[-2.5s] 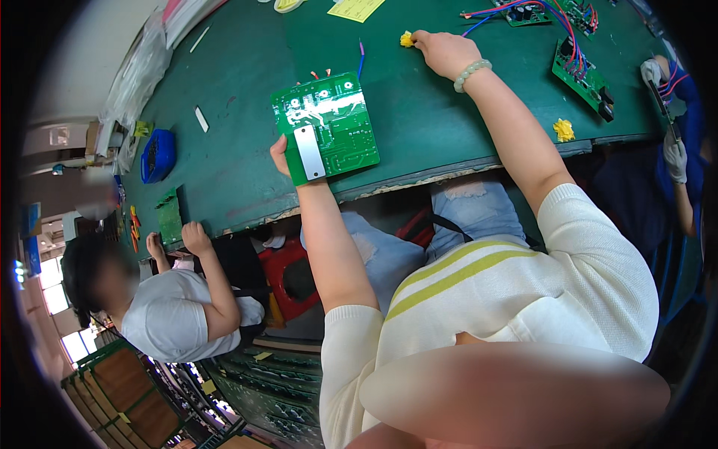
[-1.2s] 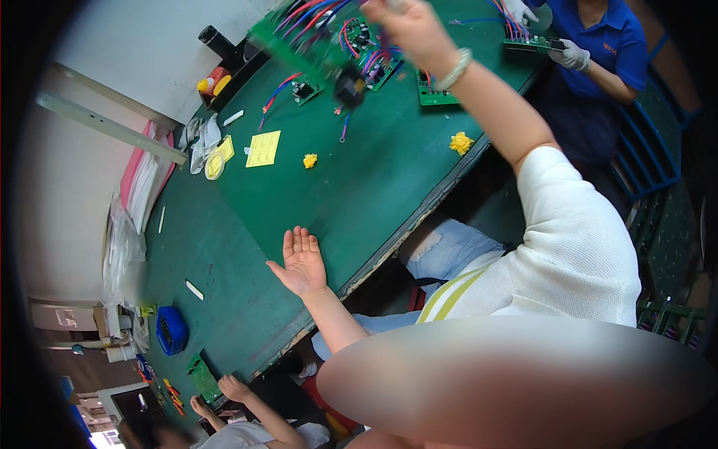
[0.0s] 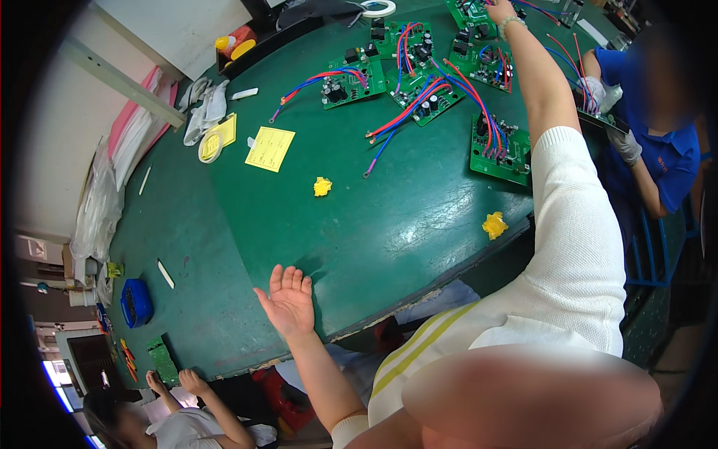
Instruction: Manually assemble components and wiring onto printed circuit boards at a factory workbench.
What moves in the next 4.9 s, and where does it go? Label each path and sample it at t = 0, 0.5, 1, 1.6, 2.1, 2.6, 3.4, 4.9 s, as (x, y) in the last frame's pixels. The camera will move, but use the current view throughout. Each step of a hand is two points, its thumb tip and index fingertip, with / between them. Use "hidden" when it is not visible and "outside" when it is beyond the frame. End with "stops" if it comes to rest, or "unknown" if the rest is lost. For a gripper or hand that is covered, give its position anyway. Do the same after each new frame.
green circuit board with red and blue wires: (473, 13) (463, 26) hidden hidden hidden hidden hidden hidden
green circuit board with red and blue wires: hidden hidden hidden hidden hidden hidden outside (288, 251)
small metal blade tool: hidden hidden hidden (265, 345) (264, 340) (265, 342) (271, 356) (315, 236)
left hand: (255, 290)/(278, 267) (261, 275)/(286, 252) (279, 249)/(302, 237) outside outside outside outside (268, 256)/(257, 262)
right hand: (482, 6)/(480, 1) (484, 29)/(479, 15) (279, 82)/(267, 78) (276, 332)/(259, 340) (271, 321)/(257, 332) (273, 323)/(260, 335) (278, 359)/(258, 357) (324, 239)/(317, 221)

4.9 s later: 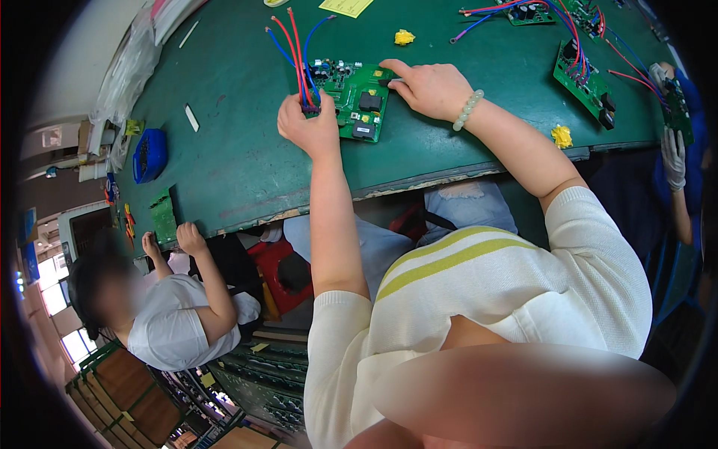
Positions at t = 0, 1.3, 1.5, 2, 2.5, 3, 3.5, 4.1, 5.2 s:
small metal blade tool: (386, 82) (386, 80) (388, 79) (406, 33) (396, 99) (392, 100) (387, 96) (413, 44) (375, 109)
left hand: (326, 93)/(311, 97) (324, 100)/(312, 101) (321, 99)/(309, 101) (328, 100)/(311, 93) (328, 101)/(312, 95) (327, 101)/(312, 96) (323, 102)/(311, 99) (317, 97)/(302, 102) (316, 96)/(299, 106)
right hand: (397, 86)/(392, 69) (395, 86)/(386, 69) (394, 84)/(386, 73) (416, 42)/(409, 29) (403, 103)/(387, 83) (403, 104)/(387, 90) (398, 101)/(383, 95) (423, 48)/(415, 35) (386, 109)/(404, 106)

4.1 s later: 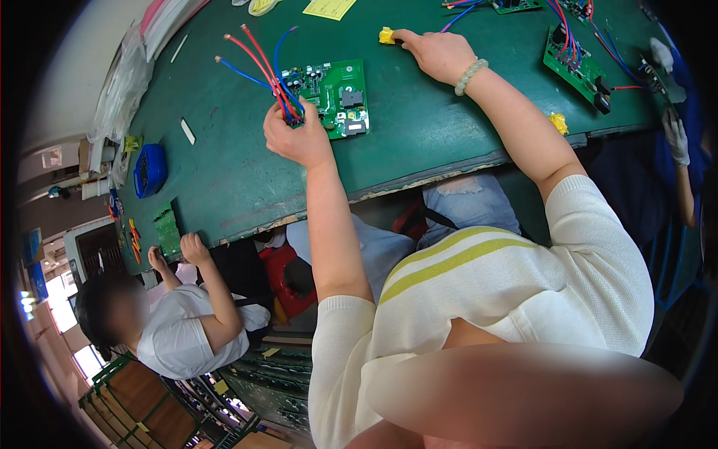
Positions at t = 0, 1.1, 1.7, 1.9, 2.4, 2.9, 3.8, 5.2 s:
small metal blade tool: (398, 42) (364, 110) (362, 112) (362, 110) (360, 110) (362, 111) (359, 113) hidden
right hand: (409, 44)/(400, 32) (375, 110)/(393, 105) (371, 117)/(392, 115) (372, 118)/(391, 116) (372, 116)/(387, 112) (377, 113)/(389, 110) (367, 113)/(382, 114) (361, 83)/(398, 88)

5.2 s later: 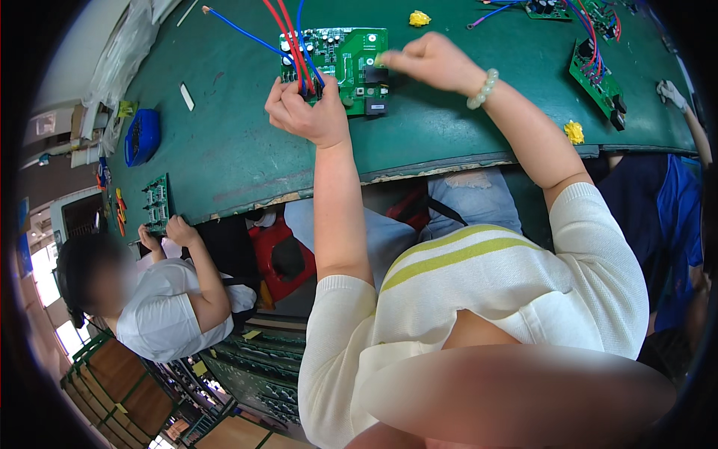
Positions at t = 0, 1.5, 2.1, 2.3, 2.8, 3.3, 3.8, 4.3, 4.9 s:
green circuit board with red and blue wires: (338, 70) (326, 94) (328, 87) (325, 85) (328, 83) stops
small metal blade tool: hidden (385, 25) (374, 66) (379, 66) (389, 70) (386, 69) (384, 65) (364, 53) (368, 59)
left hand: (321, 75)/(305, 85) (288, 57)/(303, 67) (276, 119)/(290, 89) (267, 104)/(291, 79) (270, 96)/(292, 77) (273, 96)/(294, 78) (271, 95)/(296, 80) (275, 92)/(301, 76) (277, 92)/(302, 77)
right hand: (387, 63)/(421, 74) (404, 30)/(397, 22) (381, 70)/(373, 48) (386, 70)/(377, 47) (394, 74)/(388, 56) (393, 74)/(386, 60) (393, 69)/(382, 59) (376, 61)/(364, 51) (375, 66)/(365, 51)

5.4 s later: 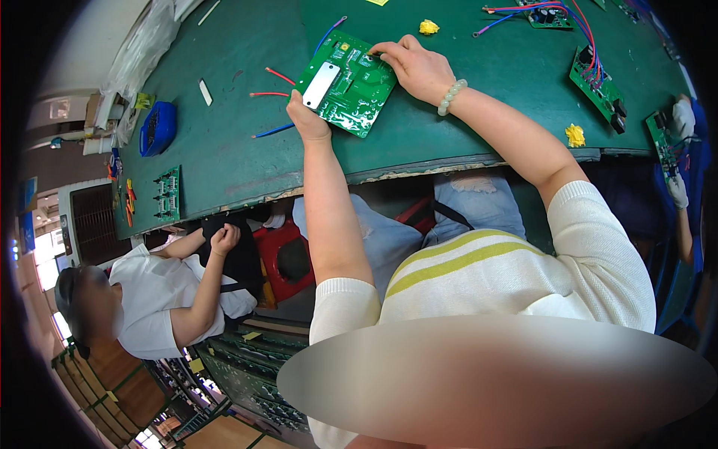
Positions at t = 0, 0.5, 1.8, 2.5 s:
green circuit board with red and blue wires: (348, 83) (349, 85) (319, 86) (394, 66)
small metal blade tool: (378, 56) (360, 54) hidden (455, 11)
left hand: (292, 91)/(317, 80) (295, 91)/(321, 80) (283, 109)/(297, 91) (403, 107)/(393, 70)
right hand: (388, 57)/(378, 50) (368, 58)/(360, 48) (437, 23)/(433, 19) outside

